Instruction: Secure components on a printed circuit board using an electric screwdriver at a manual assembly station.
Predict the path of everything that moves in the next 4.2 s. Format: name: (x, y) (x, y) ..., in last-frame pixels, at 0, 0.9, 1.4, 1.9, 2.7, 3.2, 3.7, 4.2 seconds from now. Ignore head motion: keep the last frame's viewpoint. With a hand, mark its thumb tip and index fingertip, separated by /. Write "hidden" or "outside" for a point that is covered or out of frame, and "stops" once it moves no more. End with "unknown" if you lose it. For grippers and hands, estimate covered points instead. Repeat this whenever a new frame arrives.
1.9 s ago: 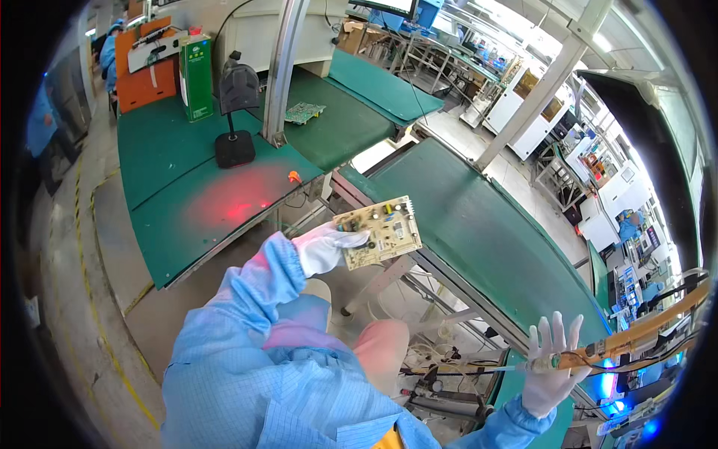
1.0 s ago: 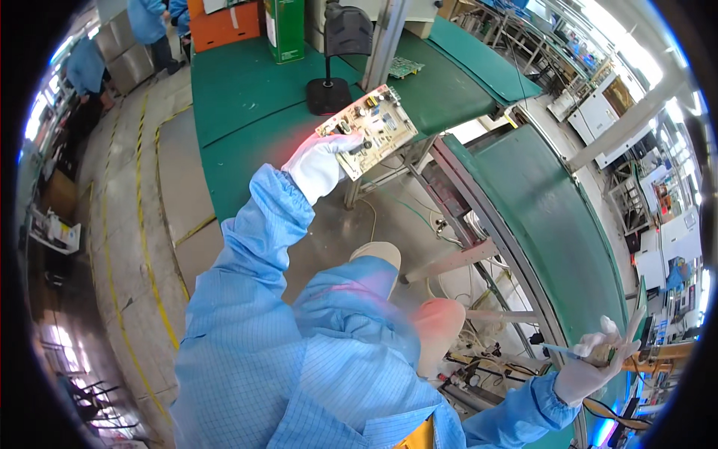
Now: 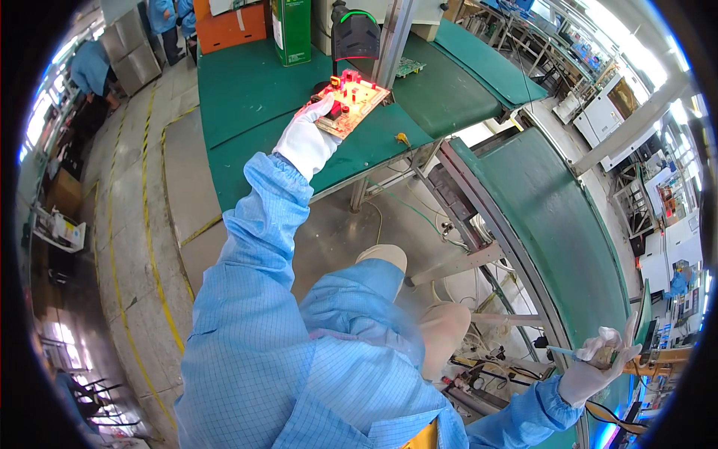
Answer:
beige printed circuit board: (346, 104) (521, 302) (526, 311) (528, 326) (528, 329) (529, 334) (519, 335) (512, 329)
orange dispenser tool with blue nozzle: (634, 361) (644, 335) (638, 348) (638, 337) (638, 348) (636, 343) (637, 346) (633, 349)
left hand: (328, 100)/(335, 93) (512, 303)/(520, 294) (516, 307)/(527, 298) (511, 327)/(513, 321) (507, 336)/(515, 337) (500, 341)/(513, 326) (489, 331)/(501, 321) (473, 321)/(490, 308)
right hand: (631, 348)/(631, 319) (630, 323)/(629, 284) (629, 332)/(624, 293) (636, 321)/(627, 276) (630, 327)/(627, 289) (631, 326)/(628, 285) (625, 335)/(623, 293) (626, 335)/(622, 296)

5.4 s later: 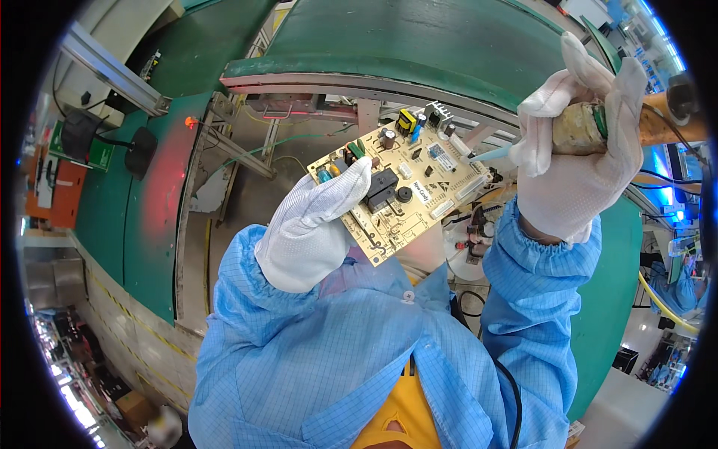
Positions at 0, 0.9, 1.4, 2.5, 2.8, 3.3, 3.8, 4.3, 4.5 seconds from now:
beige printed circuit board: (402, 183) (266, 82) (200, 29) (163, 64) stops
beige printed circuit board: hidden hidden hidden (600, 129) (605, 117) (540, 81) (435, 126) (177, 151) (149, 167)
orange dispenser tool with blue nozzle: (651, 120) (657, 140) hidden (658, 169) (658, 169) (658, 169) (658, 169) (680, 152) (682, 161)
left hand: (356, 184)/(376, 166) (272, 105)/(285, 80) (210, 37)/(207, 34) (411, 48)/(425, 25) (428, 63)/(440, 39) (515, 102)/(509, 83) (424, 155)/(438, 122) (166, 167)/(181, 144) (141, 176)/(156, 158)
right hand: (578, 86)/(559, 43) (659, 150)/(612, 81) (600, 97)/(593, 93) (593, 125)/(603, 128) (616, 119)/(615, 116) (601, 88)/(573, 70) (622, 86)/(592, 63) (694, 180)/(659, 109) (677, 158)/(645, 92)

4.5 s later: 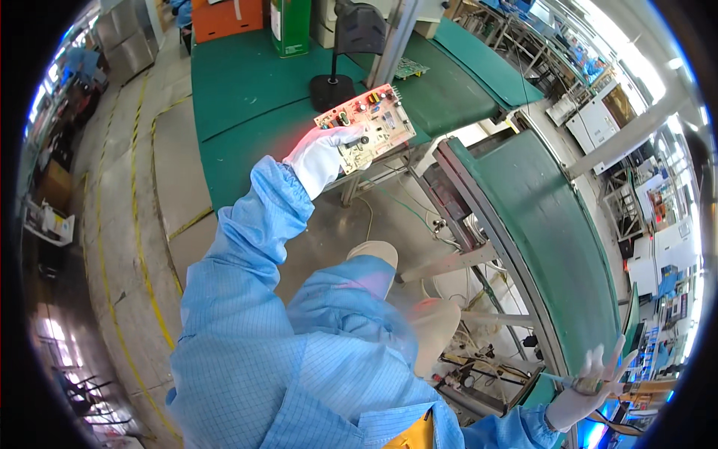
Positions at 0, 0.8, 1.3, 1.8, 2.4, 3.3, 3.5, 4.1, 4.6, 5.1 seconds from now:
beige printed circuit board: (366, 128) (345, 96) (419, 161) (513, 290) (523, 304) (517, 327) (516, 331) stops
orange dispenser tool with blue nozzle: (626, 390) (625, 384) (624, 378) (632, 354) (629, 345) stops
left hand: (359, 127)/(371, 128) (332, 90)/(344, 88) (414, 155)/(427, 156) (514, 294)/(520, 286) (522, 313)/(528, 300) (516, 332)/(519, 324) (509, 339)/(514, 332) (512, 335)/(514, 329) (508, 322)/(509, 319) (510, 321)/(512, 317)
right hand: (624, 384)/(630, 350) (603, 378)/(623, 359) (617, 368)/(624, 336) (620, 343)/(619, 306) (622, 333)/(617, 298) (630, 327)/(623, 290) (626, 330)/(621, 292) (626, 332)/(619, 294) (625, 329)/(620, 291) (623, 331)/(617, 299)

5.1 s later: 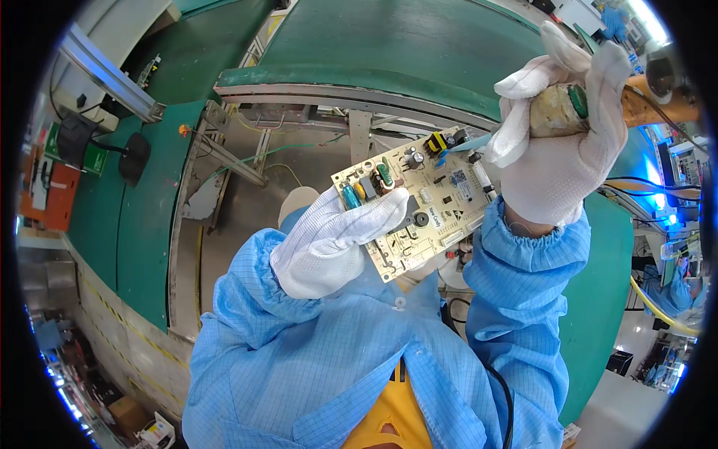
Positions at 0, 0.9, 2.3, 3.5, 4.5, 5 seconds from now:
beige printed circuit board: (414, 203) (407, 199) (386, 186) (314, 189) (303, 192) (314, 198)
orange dispenser tool with blue nozzle: (634, 101) (626, 106) (638, 118) (671, 238) stops
left hand: (392, 200)/(408, 183) (380, 221)/(387, 184) (354, 181)/(375, 167) (295, 203)/(311, 184) (289, 206)/(309, 187) (296, 218)/(314, 195)
right hand: (605, 87)/(541, 35) (608, 98)/(553, 42) (616, 108)/(570, 50) (570, 201)/(581, 202) (564, 204)/(578, 202) (579, 221)/(591, 227)

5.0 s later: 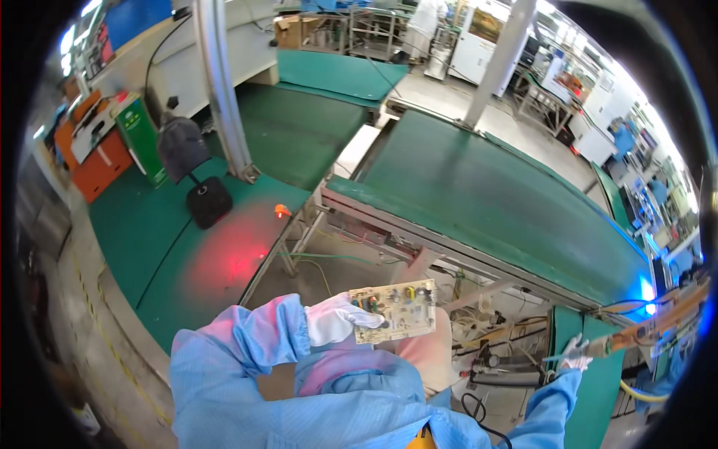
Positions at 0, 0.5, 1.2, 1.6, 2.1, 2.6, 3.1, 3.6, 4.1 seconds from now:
beige printed circuit board: (393, 311) (391, 309) (390, 307) (388, 301) (390, 296) (396, 293) (394, 294) stops
left hand: (377, 324)/(390, 309) (376, 320)/(393, 306) (379, 313)/(392, 302) (375, 307)/(388, 298) (383, 301)/(379, 295) (391, 299)/(389, 295) (389, 299)/(391, 295) (381, 299)/(377, 293) (378, 295)/(376, 291)
right hand: (577, 339)/(587, 342) (577, 331)/(589, 333) (576, 334)/(587, 330) (557, 290)/(562, 282) (488, 219)/(489, 211) (490, 214)/(490, 206) (515, 226)/(515, 219) (541, 259)/(542, 253) (553, 283)/(554, 277)

